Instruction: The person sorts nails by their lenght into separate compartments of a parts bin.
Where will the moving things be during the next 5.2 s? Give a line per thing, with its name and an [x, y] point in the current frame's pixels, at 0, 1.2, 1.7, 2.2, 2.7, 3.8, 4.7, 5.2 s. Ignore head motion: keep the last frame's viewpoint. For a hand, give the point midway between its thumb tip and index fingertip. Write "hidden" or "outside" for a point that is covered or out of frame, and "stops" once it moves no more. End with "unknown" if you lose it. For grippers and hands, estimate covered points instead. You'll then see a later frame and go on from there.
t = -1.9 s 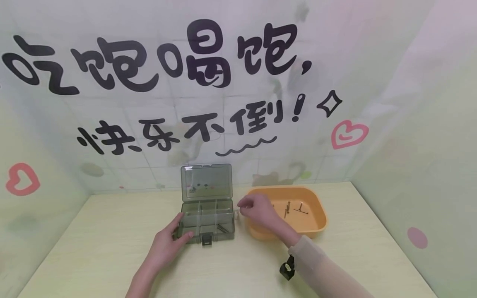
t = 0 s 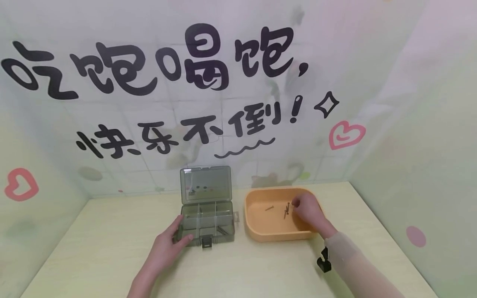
long black nail: hidden hidden hidden hidden [272, 201] [227, 208] [219, 215] [224, 229]
right hand: [288, 207] [291, 212] [288, 211] [282, 207] [267, 202] [224, 209] [214, 214] [217, 210]

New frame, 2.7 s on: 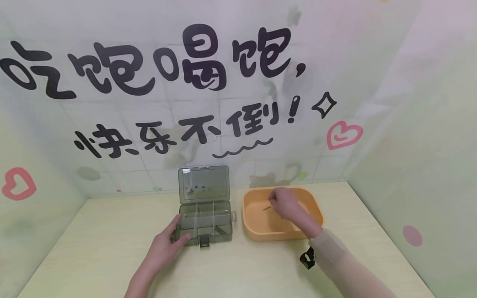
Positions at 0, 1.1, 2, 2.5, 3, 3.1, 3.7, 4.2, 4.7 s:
long black nail: [270, 201] [225, 208] [217, 215] [221, 229] stops
right hand: [265, 202] [221, 208] [212, 214] [215, 210] [239, 202] [243, 200] [258, 201] [263, 206] [264, 208]

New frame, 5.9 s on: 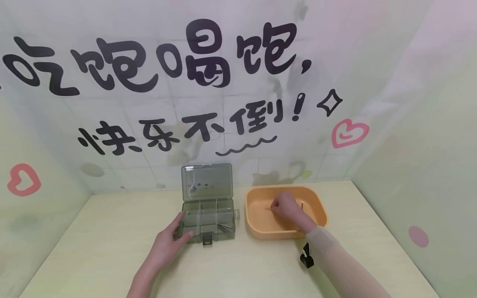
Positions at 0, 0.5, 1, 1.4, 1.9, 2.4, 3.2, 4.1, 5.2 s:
thin dark nail: [269, 209] [263, 203] [250, 205] [236, 209] [217, 212] [209, 218] hidden [209, 229] [209, 229]
right hand: [267, 209] [259, 203] [245, 206] [231, 209] [213, 213] [204, 217] [210, 210] [262, 201] [281, 208]

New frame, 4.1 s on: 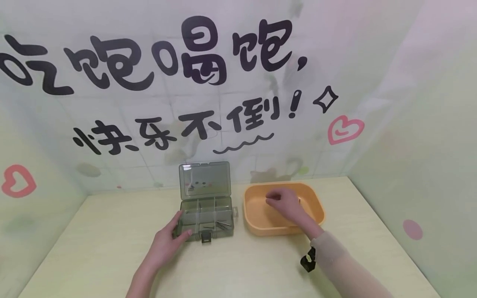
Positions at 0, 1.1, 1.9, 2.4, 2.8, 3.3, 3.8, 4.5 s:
thin dark nail: [284, 205] [284, 205] [285, 205] [284, 202] [284, 202] [280, 201] [270, 199] [256, 202]
right hand: [259, 198] [279, 205] [278, 206] [278, 206] [279, 207] [274, 205] [265, 203] [252, 205]

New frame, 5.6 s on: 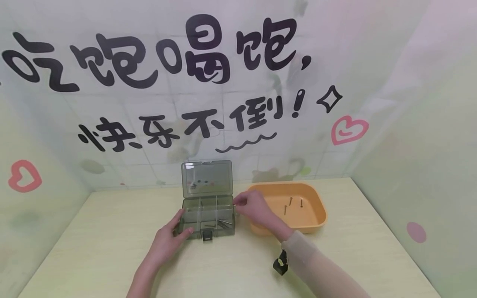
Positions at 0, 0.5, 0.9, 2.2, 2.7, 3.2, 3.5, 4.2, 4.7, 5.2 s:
thin dark nail: [232, 204] [216, 205] [207, 208] hidden hidden hidden hidden hidden hidden hidden
right hand: [228, 206] [213, 209] [204, 211] [246, 194] [266, 196] [274, 200] [278, 203] [278, 207] [280, 208] [279, 203]

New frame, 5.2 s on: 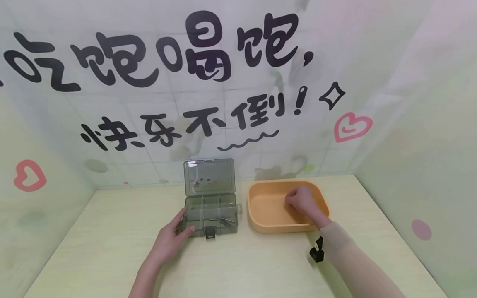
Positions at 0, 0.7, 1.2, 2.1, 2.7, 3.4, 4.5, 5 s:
thin dark nail: [285, 204] [272, 196] [257, 199] [223, 205] [211, 209] [211, 223] stops
right hand: [282, 202] [263, 193] [248, 197] [219, 206] [207, 209] [213, 207] [270, 188] [287, 191]

